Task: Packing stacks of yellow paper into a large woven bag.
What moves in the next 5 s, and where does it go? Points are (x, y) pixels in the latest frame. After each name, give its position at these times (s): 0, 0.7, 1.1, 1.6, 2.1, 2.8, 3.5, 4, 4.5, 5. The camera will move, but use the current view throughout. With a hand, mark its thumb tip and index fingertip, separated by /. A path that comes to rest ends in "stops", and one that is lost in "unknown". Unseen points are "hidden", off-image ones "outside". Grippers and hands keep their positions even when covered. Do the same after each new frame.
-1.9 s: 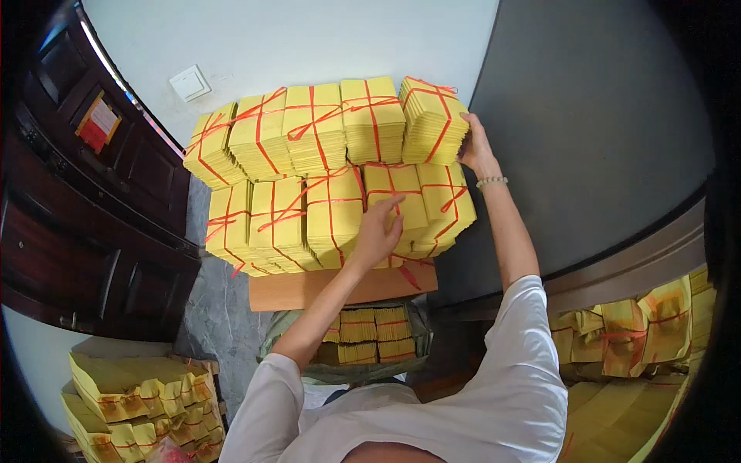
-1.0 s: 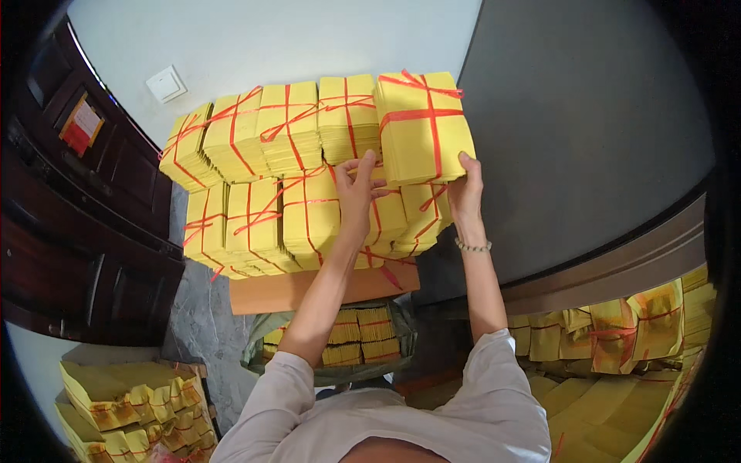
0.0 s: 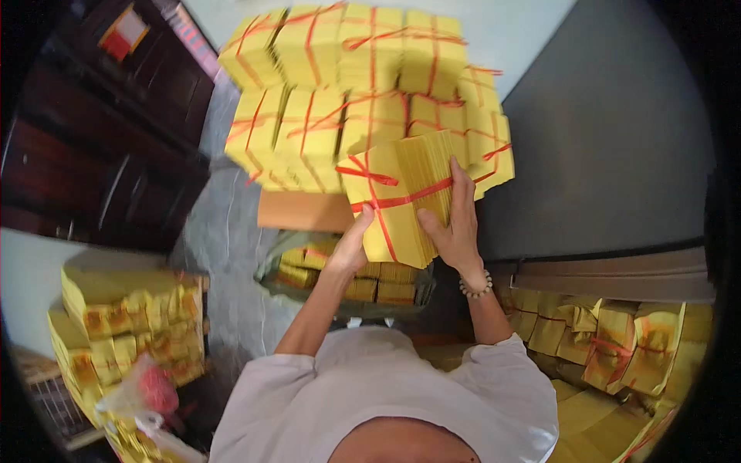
yellow paper bundle tied with red ribbon: (401, 197) (324, 279) (313, 279) (318, 271) (339, 284) (321, 291) (320, 294) (322, 297) (311, 295) (321, 292)
left hand: (364, 204)/(387, 197) (331, 291)/(341, 284) (312, 288)/(326, 282) (321, 282)/(332, 279) (332, 325)/(331, 320) (303, 286)/(315, 286) (313, 288)/(312, 285) (308, 277)/(314, 280) (289, 285)/(297, 285) (300, 281)/(306, 285)
right hand: (421, 210)/(457, 161) (351, 272)/(360, 251) (337, 271)/(344, 253) (343, 283)/(373, 254) (370, 283)/(375, 280) (338, 292)/(357, 280) (311, 291)/(345, 274) (331, 288)/(362, 288) (325, 292)/(334, 293) (334, 290)/(344, 291)

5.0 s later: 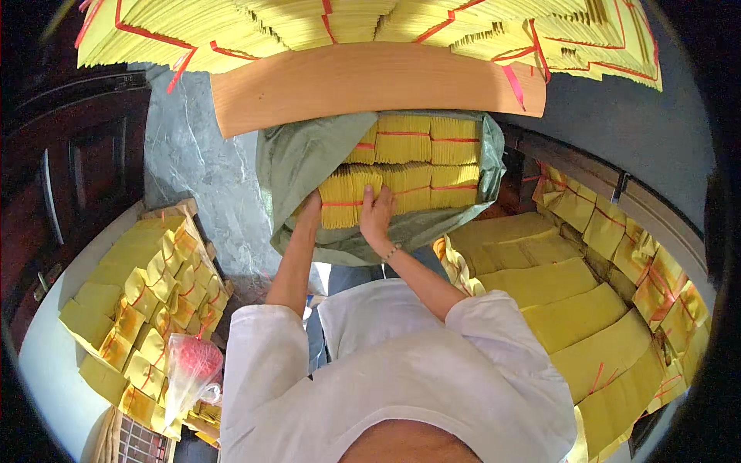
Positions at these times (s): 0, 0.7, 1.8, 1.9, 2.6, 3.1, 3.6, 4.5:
large green woven bag: (380, 185) (380, 185) (380, 185) (380, 185) (381, 185) (385, 178) (390, 171) (398, 183)
left hand: (311, 182)/(318, 181) (331, 183)/(314, 190) (355, 200)/(322, 188) (356, 191)/(329, 174) (311, 158)/(306, 154) (306, 186)/(281, 165) (250, 166)/(244, 157) (222, 179)/(217, 179)
right hand: (368, 189)/(378, 185) (360, 194)/(377, 184) (376, 198)/(386, 170) (363, 202)/(363, 172) (386, 168)/(389, 135) (482, 156)/(508, 145) (492, 136)/(497, 154) (523, 181)/(541, 181)

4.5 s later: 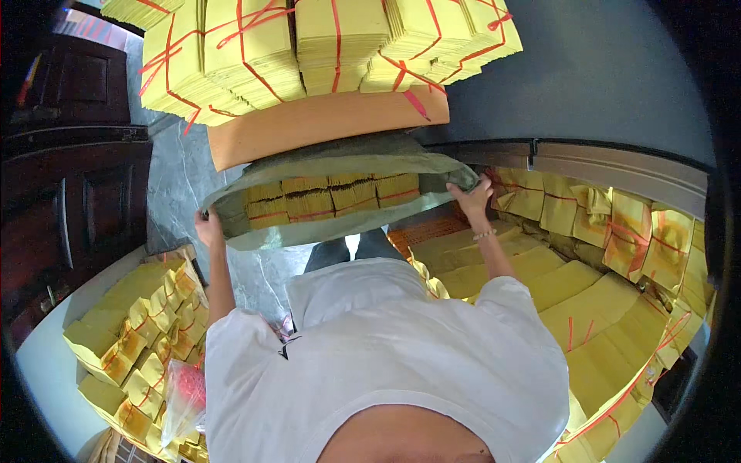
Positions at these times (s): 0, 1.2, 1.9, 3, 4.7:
large green woven bag: (338, 194) (352, 190) (361, 190) (354, 172) (345, 202)
left hand: (215, 207)/(211, 209) (372, 154)/(377, 161) (380, 164)/(374, 170) unknown
right hand: (458, 183)/(475, 180) (404, 187)/(403, 180) (420, 180)/(411, 191) (412, 185)/(409, 203) (445, 192)/(442, 200)

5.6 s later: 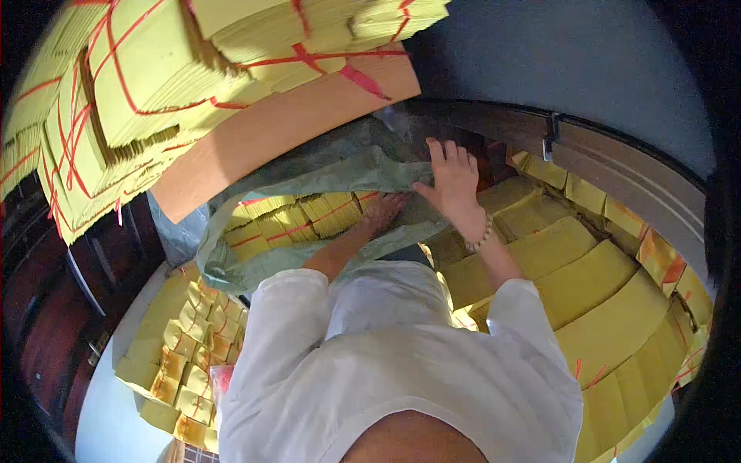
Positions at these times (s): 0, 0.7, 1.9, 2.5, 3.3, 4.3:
large green woven bag: (324, 211) (302, 216) (310, 179) (300, 214) (273, 240) (288, 230)
left hand: (397, 212)/(405, 195) (357, 222)/(360, 202) (289, 276)/(270, 276) (233, 246)/(230, 251) (199, 287)/(193, 290) (310, 154)/(301, 120)
right hand: (425, 176)/(436, 142) (429, 136)/(436, 127) (341, 102)/(333, 89) (412, 110)/(423, 93) (356, 250)/(354, 225) outside

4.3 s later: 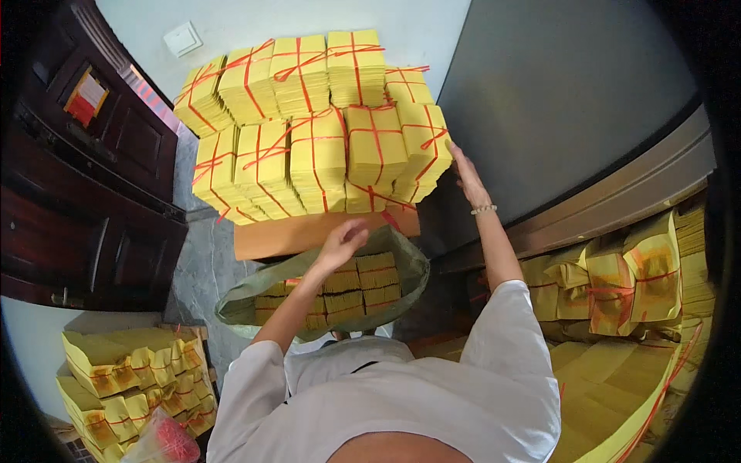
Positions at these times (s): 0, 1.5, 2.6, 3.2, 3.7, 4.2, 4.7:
yellow paper bundle tied with red ribbon: (425, 141) (428, 144) (378, 272) (326, 285) (370, 267) (369, 260) (367, 259)
left hand: (366, 234)/(365, 221) (412, 170)/(404, 174) (358, 310)/(347, 292) (321, 285)/(318, 283) (369, 273)/(358, 265) (368, 267)/(375, 272) (370, 264)/(378, 268)
right hand: (454, 147)/(459, 152) (446, 137)/(440, 139) (437, 288)/(413, 285) (364, 288)/(344, 294) (399, 275)/(383, 278) (386, 281)/(402, 265) (397, 283)/(408, 261)

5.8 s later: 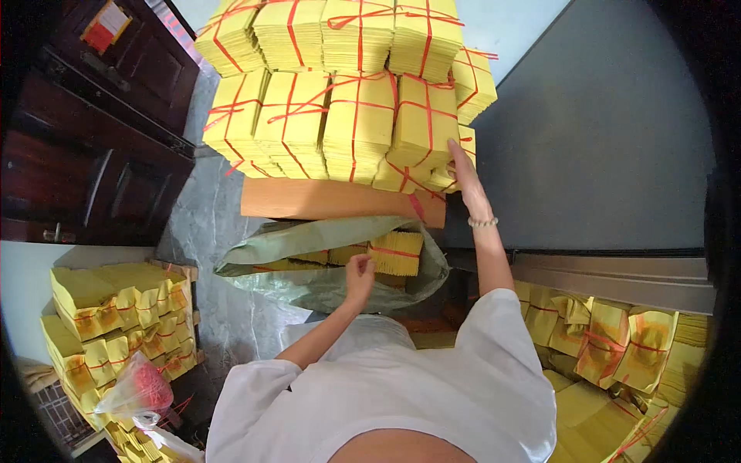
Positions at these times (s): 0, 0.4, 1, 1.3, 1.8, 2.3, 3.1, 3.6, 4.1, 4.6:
yellow paper bundle tied with red ribbon: (424, 123) (424, 121) (434, 122) (439, 124) (473, 147) (348, 272) (284, 309) (307, 297) (313, 287) (326, 264)
left hand: (371, 258)/(367, 256) (388, 182)/(387, 175) (399, 163)/(393, 167) (402, 162)/(390, 165) (387, 178)/(386, 168) (305, 280)/(316, 253) (256, 318)/(269, 310) (298, 285)/(306, 281) (330, 280)/(326, 275) (350, 259)/(339, 251)
right hand: (452, 144)/(446, 146) (445, 134)/(438, 133) (460, 137)/(449, 135) (475, 147)/(463, 143) (509, 197)/(494, 180) (388, 288)/(384, 264) (332, 313)/(333, 294) (330, 333)/(322, 325) (354, 310)/(346, 298) (370, 203)/(371, 198)

